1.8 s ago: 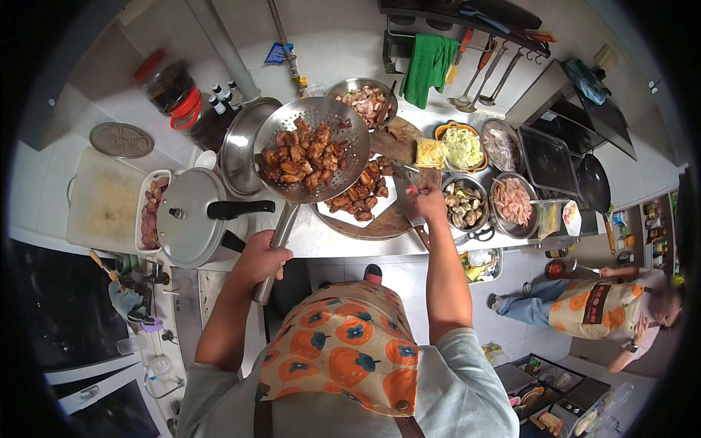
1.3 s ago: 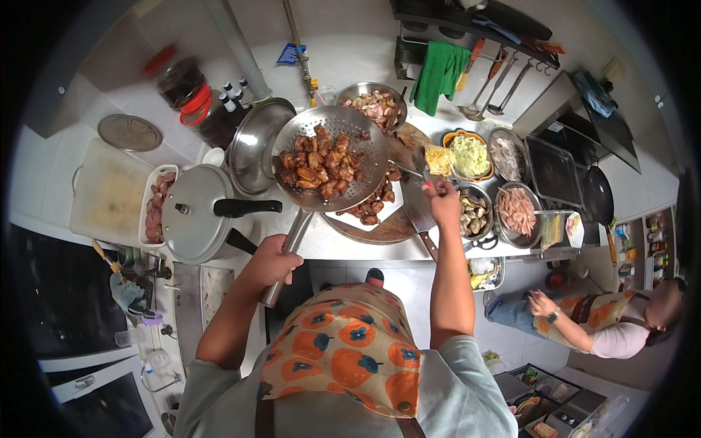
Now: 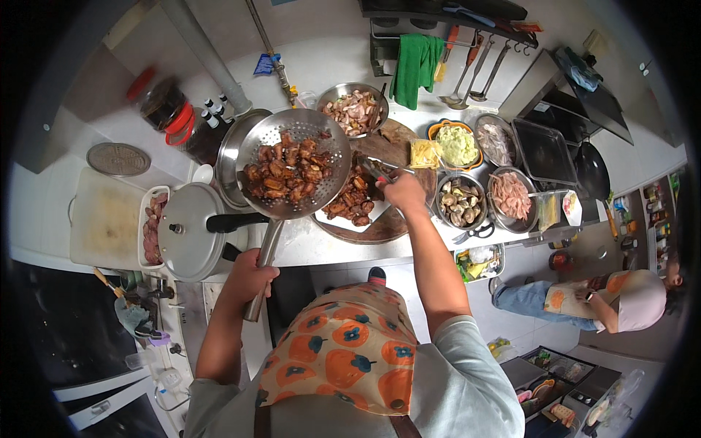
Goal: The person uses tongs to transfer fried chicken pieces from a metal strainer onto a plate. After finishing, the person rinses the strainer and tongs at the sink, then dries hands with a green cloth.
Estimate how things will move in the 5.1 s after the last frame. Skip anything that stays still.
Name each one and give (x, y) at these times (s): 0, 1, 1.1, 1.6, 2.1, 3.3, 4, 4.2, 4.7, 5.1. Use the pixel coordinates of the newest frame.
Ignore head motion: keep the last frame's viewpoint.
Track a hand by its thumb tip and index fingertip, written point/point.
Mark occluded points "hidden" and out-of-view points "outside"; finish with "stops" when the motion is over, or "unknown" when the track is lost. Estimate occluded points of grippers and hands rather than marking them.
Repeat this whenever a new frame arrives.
metal strainer with long handle: (294, 165) (328, 179) (330, 179) (324, 175) (311, 169) (286, 156) (289, 158) (292, 160) (322, 163) (315, 165)
metal tongs with red grips: (377, 172) (345, 203) (344, 202) (335, 196) (340, 180) (370, 178) (382, 176) (393, 159) (348, 177) (348, 174)
left hand: (276, 270)/(271, 269) (309, 279)/(303, 275) (309, 279)/(303, 276) (307, 276)/(301, 272) (298, 270)/(294, 264) (279, 257)/(274, 258) (281, 260)/(277, 258) (285, 264)/(280, 262) (310, 261)/(303, 259) (305, 263)/(300, 262)
right hand: (379, 184)/(395, 178) (349, 217)/(363, 193) (352, 218)/(363, 196) (347, 212)/(350, 186) (350, 196)/(353, 171) (374, 189)/(387, 174) (383, 188)/(398, 173) (388, 179)/(407, 163) (353, 189)/(368, 169) (358, 188)/(364, 168)

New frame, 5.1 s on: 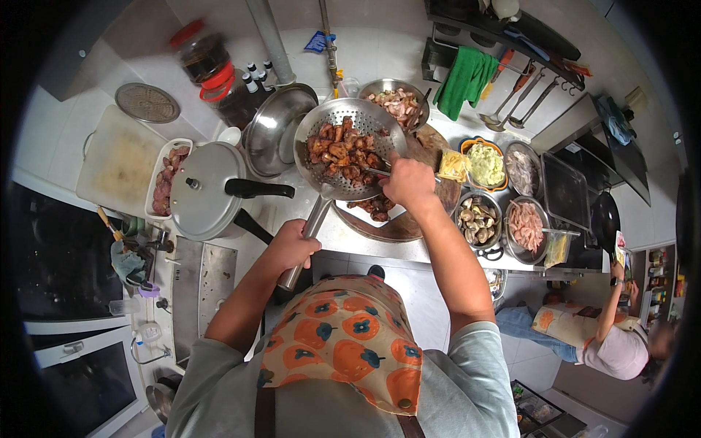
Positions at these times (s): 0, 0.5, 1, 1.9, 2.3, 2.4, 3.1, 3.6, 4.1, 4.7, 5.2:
metal strainer with long handle: (349, 151) (343, 149) (335, 142) (336, 137) (359, 154) (358, 155) (346, 148) (345, 148) (331, 135) (316, 126) (324, 128)
metal tongs with red grips: (379, 168) (384, 154) (426, 149) (426, 191) (379, 188) (378, 189) (382, 178) (382, 176) (432, 145) (410, 168) (398, 152)
left hand: (318, 245)/(313, 243) (317, 243)/(311, 241) (307, 239)/(301, 238) (305, 238)/(300, 236) (324, 250)/(318, 246) (324, 250)/(318, 247) (318, 245)/(313, 243) (316, 245)/(310, 242) (300, 232)/(294, 231) (288, 227)/(281, 227) (293, 228)/(288, 227)
right hand: (386, 183)/(396, 165) (391, 170)/(407, 156) (430, 161)/(440, 158) (417, 207)/(438, 197) (377, 205)/(402, 183) (379, 206)/(399, 186) (387, 199)/(398, 179) (388, 195)/(397, 173) (433, 166)/(451, 151) (418, 186)/(419, 165) (414, 165)/(408, 143)

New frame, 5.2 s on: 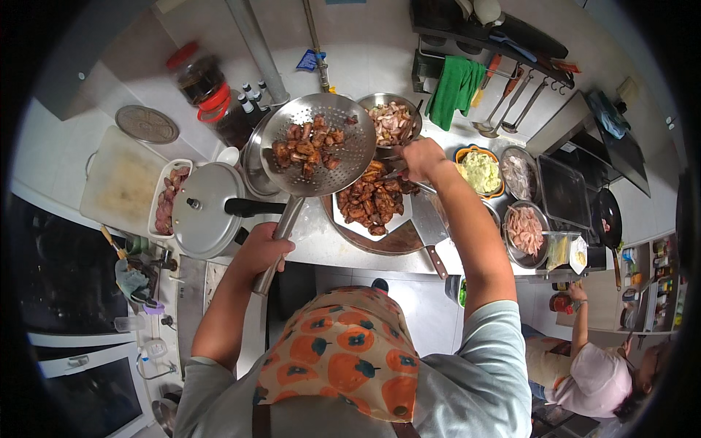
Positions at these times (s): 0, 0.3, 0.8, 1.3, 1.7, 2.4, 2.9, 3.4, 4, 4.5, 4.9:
metal strainer with long handle: (318, 147) (326, 151) (320, 148) (363, 174) (358, 177) (357, 178) (346, 169) (333, 164) (332, 159) (328, 158) (326, 157)
metal tongs with red grips: (392, 165) (400, 170) (421, 182) (383, 179) (372, 193) (377, 198) (386, 177) (413, 164) (411, 191) (423, 194) (412, 226)
left hand: (292, 245)/(287, 245) (294, 248)/(291, 244) (294, 247)/(290, 243) (327, 270)/(322, 266) (323, 273)/(319, 268) (323, 272)/(319, 269) (314, 263)/(307, 261) (305, 256)/(300, 254) (304, 252)/(300, 250) (301, 255)/(299, 250) (298, 254)/(295, 252)
right hand: (409, 177)/(402, 156) (415, 180)/(410, 156) (426, 198)/(434, 178) (381, 191)/(406, 175) (377, 208)/(402, 186) (382, 214)/(393, 192) (388, 194)/(406, 175) (416, 178)/(428, 176) (407, 202)/(424, 198) (419, 209)/(432, 206) (405, 238)/(424, 230)

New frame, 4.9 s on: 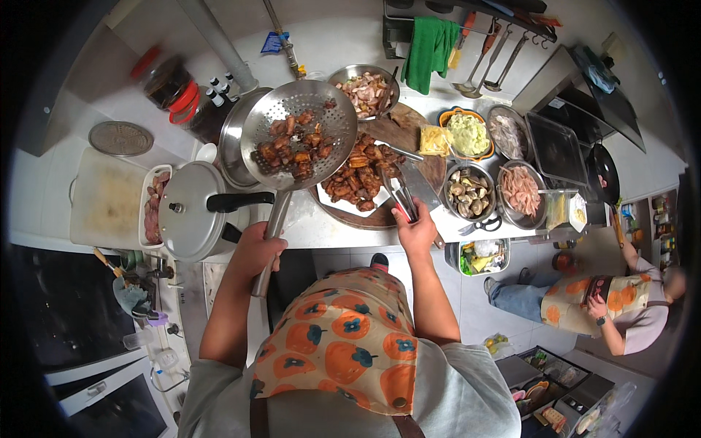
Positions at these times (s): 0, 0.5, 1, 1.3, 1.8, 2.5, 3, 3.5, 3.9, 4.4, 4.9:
metal strainer with long handle: (299, 137) (303, 138) (308, 141) (307, 141) (314, 146) (325, 158) (309, 155) (285, 137) (282, 136) (293, 127) (297, 132)
metal tongs with red grips: (401, 197) (405, 211) (424, 206) (421, 212) (430, 209) (354, 180) (356, 168) (390, 166) (414, 164) (401, 185) (395, 191)
left hand: (284, 242)/(281, 240) (284, 245)/(282, 241) (290, 248)/(289, 243) (291, 248)/(288, 245) (296, 255)/(290, 252) (302, 265)/(297, 262) (296, 262)/(291, 258) (279, 243)/(273, 242) (277, 243)/(273, 243) (282, 236)/(279, 233) (283, 241)/(280, 237)
right hand: (395, 210)/(415, 200) (408, 226)/(418, 206) (430, 222)/(437, 201) (424, 226)/(431, 211) (425, 225)/(439, 205) (361, 194)/(372, 170) (362, 182)/(371, 164) (392, 180)/(406, 165) (413, 176)/(425, 166) (402, 198)/(413, 186) (393, 203)/(411, 187)

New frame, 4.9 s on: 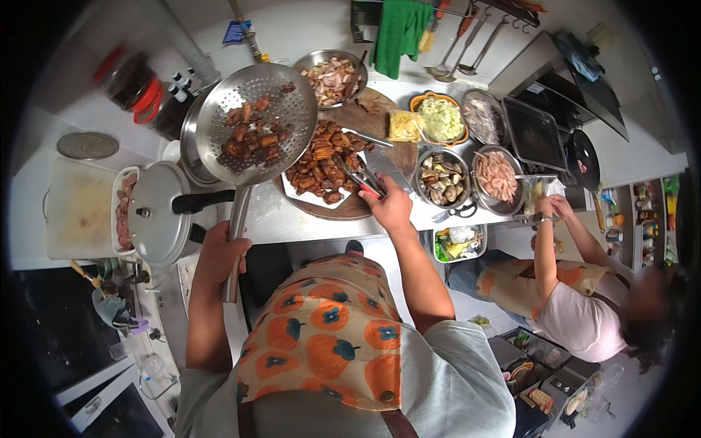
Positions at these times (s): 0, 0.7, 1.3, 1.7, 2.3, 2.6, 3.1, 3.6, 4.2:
metal strainer with long handle: (257, 126) (260, 128) (261, 129) (256, 126) (225, 125) (222, 128) (226, 126) (236, 126) (256, 126)
metal tongs with red grips: (364, 181) (367, 182) (366, 174) (385, 184) (371, 178) (371, 165) (368, 134) (374, 136) (446, 200)
left hand: (249, 242)/(246, 237) (251, 244)/(247, 239) (250, 248)/(249, 239) (244, 245)/(242, 236) (223, 248)/(219, 239) (223, 249)/(219, 242) (224, 248)/(220, 240) (228, 248)/(224, 238) (233, 249)/(232, 236)
right hand: (362, 193)/(380, 176) (362, 196)/(382, 179) (360, 190)/(381, 178) (370, 196)/(383, 197) (349, 197)/(359, 191) (356, 191)/(368, 183) (371, 162)/(377, 150) (373, 159)/(385, 152) (441, 213)/(459, 215)

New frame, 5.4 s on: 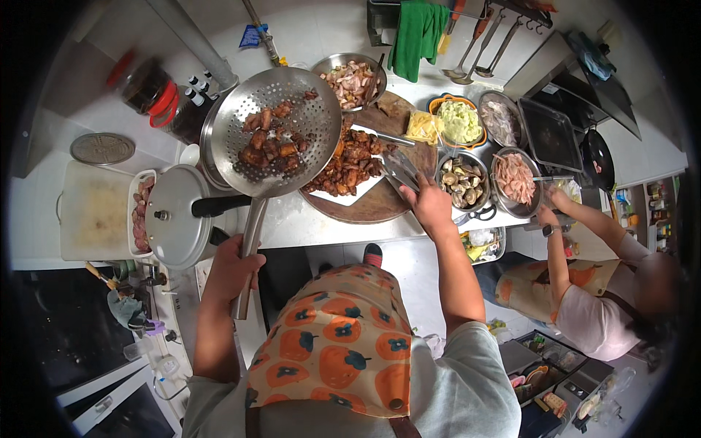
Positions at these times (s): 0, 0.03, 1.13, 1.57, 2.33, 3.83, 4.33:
metal strainer with long handle: (276, 134) (277, 135) (265, 132) (297, 140) (289, 140) (294, 140) (266, 132)
metal tongs with red grips: (404, 175) (404, 175) (370, 148) (360, 163) (389, 140) (371, 136) (383, 177)
left hand: (260, 258)/(256, 251) (262, 258)/(257, 252) (257, 253)/(253, 243) (283, 253)/(278, 251) (280, 249)/(275, 248) (283, 251)/(278, 248) (263, 244)/(259, 242)
right hand: (401, 188)/(419, 178) (403, 188)/(420, 179) (366, 159)/(388, 153) (368, 178)/(386, 163) (395, 158)/(409, 149) (377, 156)/(390, 128) (384, 189)/(402, 173)

